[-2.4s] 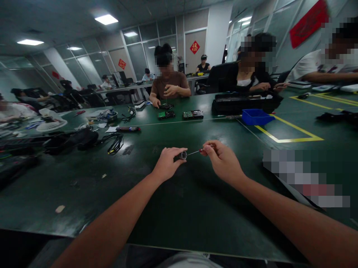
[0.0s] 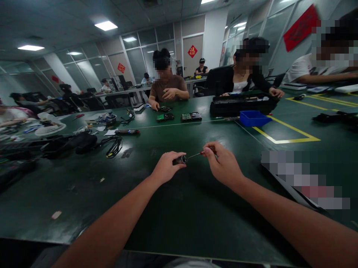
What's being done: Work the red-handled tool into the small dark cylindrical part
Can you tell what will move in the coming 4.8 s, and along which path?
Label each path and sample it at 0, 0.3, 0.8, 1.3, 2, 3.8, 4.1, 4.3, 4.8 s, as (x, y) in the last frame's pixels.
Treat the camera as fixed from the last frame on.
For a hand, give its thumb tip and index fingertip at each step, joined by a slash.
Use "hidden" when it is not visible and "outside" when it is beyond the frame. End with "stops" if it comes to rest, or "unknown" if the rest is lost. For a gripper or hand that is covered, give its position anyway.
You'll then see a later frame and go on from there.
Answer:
small dark cylindrical part: (181, 159) (177, 155) (181, 163) hidden hidden hidden hidden hidden (83, 159)
left hand: (185, 165)/(187, 155) (182, 160)/(181, 151) (191, 165)/(187, 162) (195, 170)/(192, 165) (163, 144)/(166, 142) unknown

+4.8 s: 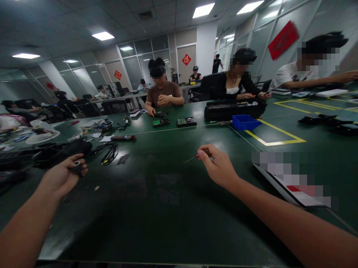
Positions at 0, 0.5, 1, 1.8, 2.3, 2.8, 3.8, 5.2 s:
red-handled screwdriver: (197, 156) (195, 157) (196, 161) (192, 160) (191, 162) (191, 162) (199, 155) (193, 161)
small dark cylindrical part: (77, 167) (159, 159) (174, 169) (173, 164) stops
left hand: (87, 165)/(90, 154) (161, 157)/(166, 147) (174, 173)/(180, 162) (178, 170)/(179, 159) (177, 170)/(178, 159) (177, 170)/(178, 159) (180, 170)/(181, 159) (180, 171)/(181, 159)
right hand: (199, 151)/(197, 153) (196, 156)/(193, 154) (198, 157)/(194, 155) (196, 159)/(191, 156) (193, 158)/(199, 167) (191, 162)/(197, 166) (203, 145)/(201, 151) (196, 157)/(193, 161)

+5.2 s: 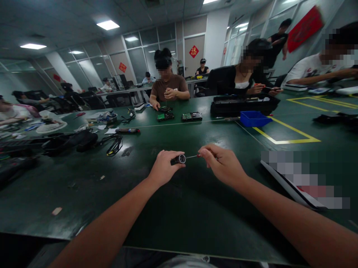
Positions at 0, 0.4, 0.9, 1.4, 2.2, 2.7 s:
red-handled screwdriver: (199, 155) (200, 155) (206, 149) stops
left hand: (184, 165)/(185, 153) (184, 165)/(185, 154) (183, 163)/(186, 152) (183, 165)/(186, 154) (180, 159)/(180, 148) (180, 159)/(180, 156)
right hand: (202, 151)/(199, 155) (203, 150)/(198, 154) (209, 140)/(207, 147) (207, 142)/(204, 146) (207, 144)/(205, 148) (206, 145)/(204, 148)

